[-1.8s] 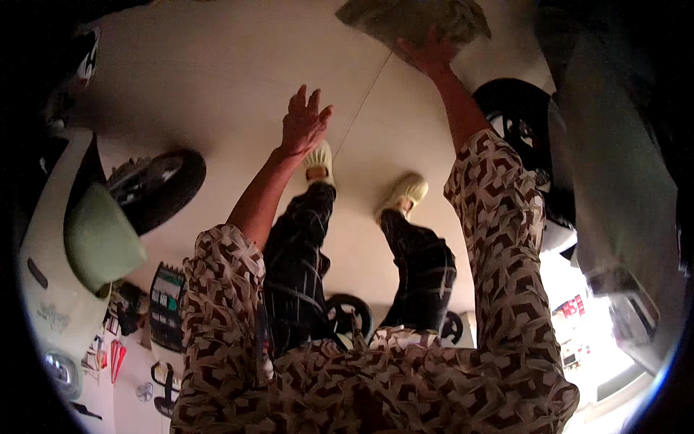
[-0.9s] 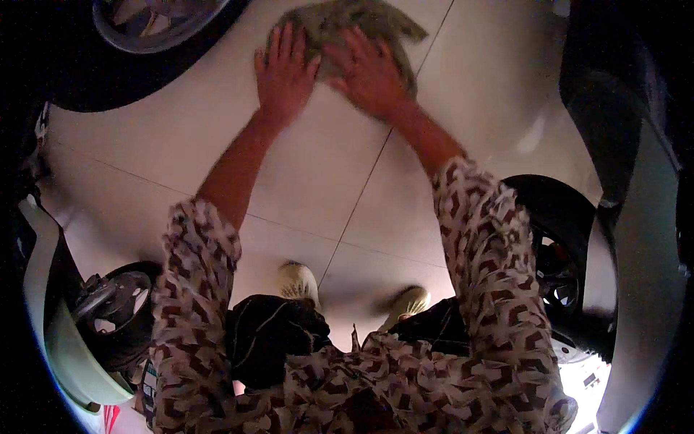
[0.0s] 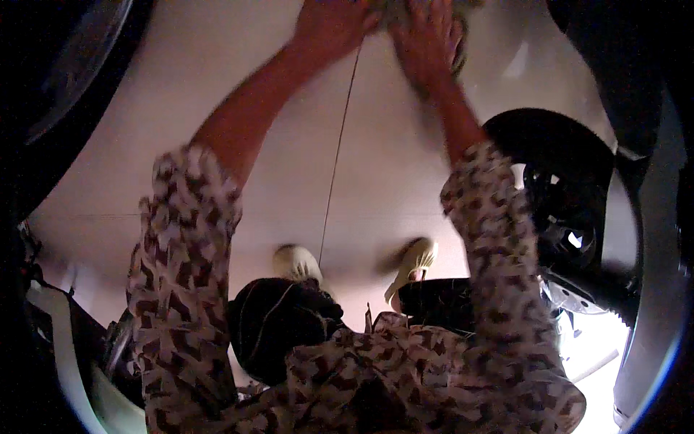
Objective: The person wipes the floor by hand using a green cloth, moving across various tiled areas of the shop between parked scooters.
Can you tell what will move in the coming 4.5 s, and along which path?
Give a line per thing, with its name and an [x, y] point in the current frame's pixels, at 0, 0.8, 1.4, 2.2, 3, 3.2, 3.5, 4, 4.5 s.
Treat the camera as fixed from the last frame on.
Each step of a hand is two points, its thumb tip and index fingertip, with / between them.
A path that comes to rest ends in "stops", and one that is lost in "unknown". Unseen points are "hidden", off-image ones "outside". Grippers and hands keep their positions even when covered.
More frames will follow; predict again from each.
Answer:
green cloth: [418, 20] [401, 97] [402, 102] [491, 157] [597, 209] [531, 216] [497, 176] [484, 213] [564, 210]
left hand: [378, 18]/outside [366, 148]/[378, 122] [356, 143]/[372, 115] [310, 180]/[314, 161] [308, 145]/[312, 131] [292, 140]/[295, 124] [292, 131]/[295, 118] [288, 124]/[290, 114] [273, 111]/[273, 104]
right hand: [391, 30]/outside [383, 149]/[395, 123] [362, 155]/[380, 130] [486, 158]/[503, 141] [584, 197]/[595, 189] [500, 210]/[515, 199] [478, 194]/[481, 178] [458, 248]/[465, 239] [558, 224]/[570, 222]

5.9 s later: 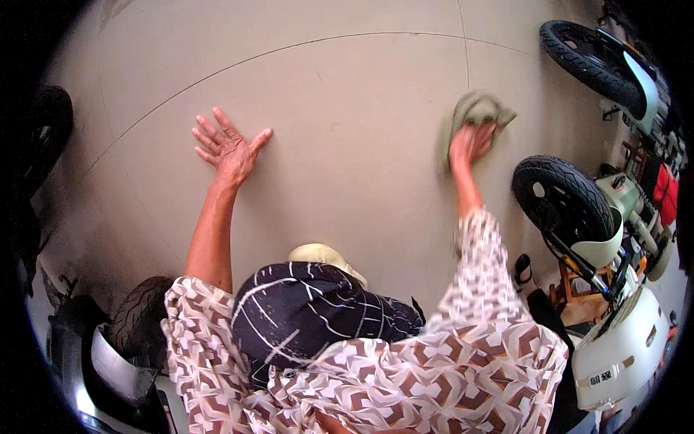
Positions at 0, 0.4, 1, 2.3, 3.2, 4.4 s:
green cloth: [475, 119] [300, 50] [376, 104] [412, 44] [392, 50] hidden
left hand: [271, 131]/[216, 110] [243, 145]/[197, 132] [210, 136]/[176, 124] [187, 190]/[161, 190] [247, 112]/[202, 107] unknown
right hand: [460, 121]/[478, 113] [289, 97]/[282, 76] [325, 120]/[346, 99] [405, 71]/[424, 58] [374, 52]/[395, 39] [431, 94]/[462, 101]

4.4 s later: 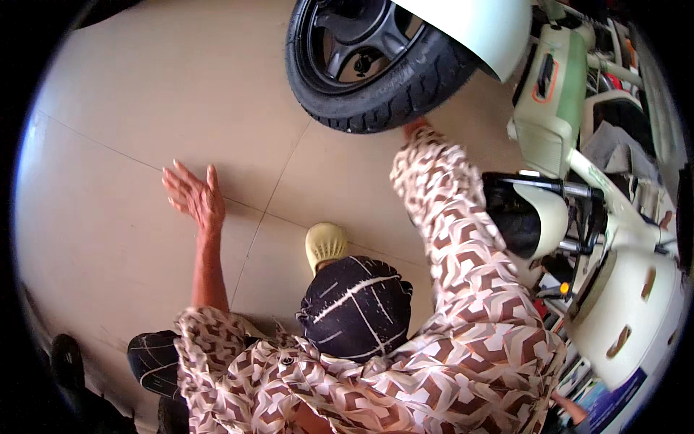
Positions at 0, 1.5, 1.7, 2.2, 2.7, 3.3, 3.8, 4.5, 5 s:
green cloth: hidden [321, 154] [255, 164] [250, 91] [281, 24] [251, 187] [164, 260] [183, 232] [133, 190]
right hand: [382, 95]/[414, 94] [301, 165]/[306, 140] [282, 209]/[266, 196] [270, 114]/[263, 95] [265, 31]/[275, 13] [274, 205]/[267, 195] [226, 202]/[215, 183] [273, 149]/[274, 126] [262, 153]/[262, 129]

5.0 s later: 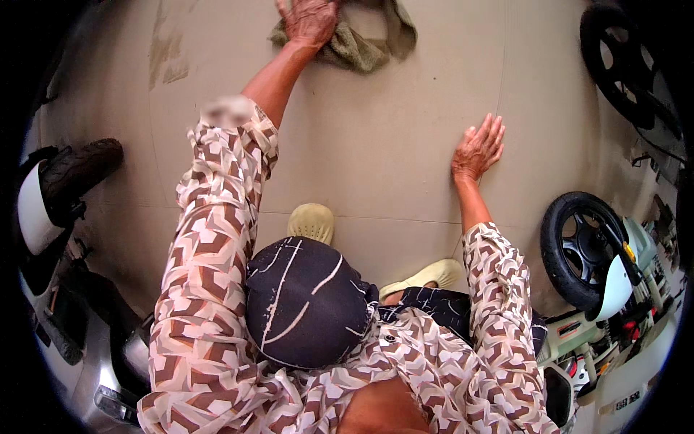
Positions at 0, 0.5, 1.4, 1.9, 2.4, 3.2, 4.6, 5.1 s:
green cloth: [352, 35] [362, 108] [398, 121] [413, 118] [390, 98] [272, 81] [485, 101] [525, 146]
left hand: [339, 8]/outside [352, 105]/[363, 79] [404, 162]/[414, 130] [410, 109]/[433, 90] [400, 128]/[410, 101] [305, 93]/[273, 75] unknown
right hand: [475, 130]/[493, 116] [478, 130]/[497, 116] [480, 129]/[500, 116] [476, 125]/[496, 111] [477, 125]/[496, 112] [495, 149]/[511, 137] [498, 103]/[488, 91] [520, 146]/[534, 156]

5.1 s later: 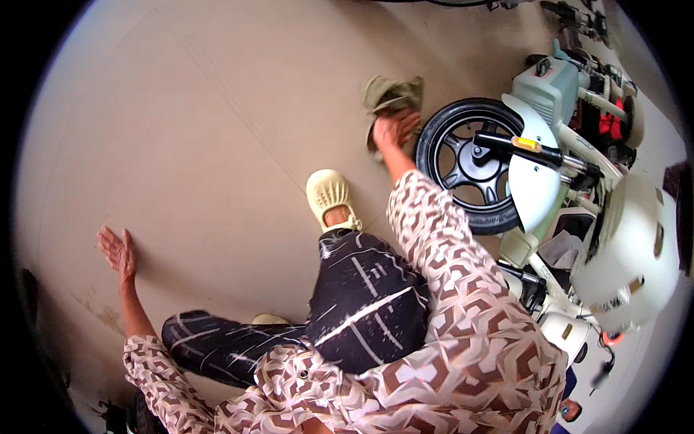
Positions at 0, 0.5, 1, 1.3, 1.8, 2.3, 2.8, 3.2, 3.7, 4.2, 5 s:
green cloth: [393, 106] [396, 60] [465, 45] [367, 37] [418, 44] [369, 80] [400, 82] [427, 30] [443, 31] [403, 34] outside
right hand: [386, 111]/[410, 108] [372, 71]/[393, 65] [428, 41]/[445, 41] [382, 51]/[397, 32] [426, 53]/[435, 43] [371, 110]/[385, 89] [388, 98]/[412, 92] [401, 31]/[412, 23] [416, 36]/[420, 25] [375, 41]/[392, 29] [164, 31]/[167, 6]

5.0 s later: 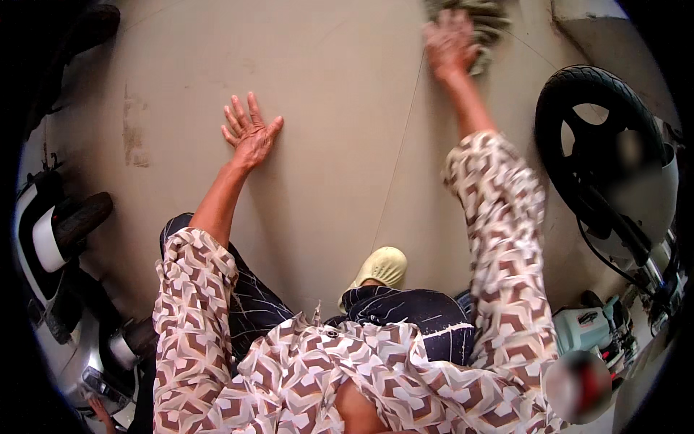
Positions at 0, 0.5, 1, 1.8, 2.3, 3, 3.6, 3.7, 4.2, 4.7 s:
green cloth: [471, 26] [345, 110] [284, 212] [300, 145] [286, 177] [244, 104] [257, 221] [254, 222] [148, 127] [114, 142]
left hand: [258, 131]/[225, 107] [250, 131]/[217, 110] [240, 142]/[208, 124] [323, 135]/[300, 103] [298, 190]/[316, 179] [252, 87]/[258, 69] [264, 231]/[287, 227] [255, 234]/[278, 237] [150, 122]/[140, 102] [122, 132]/[105, 122]
right hand: [398, 36]/[414, 19] [369, 119]/[360, 103] [307, 237]/[288, 231] [376, 118]/[375, 103] [379, 119]/[380, 97] [391, 129]/[391, 105] unknown

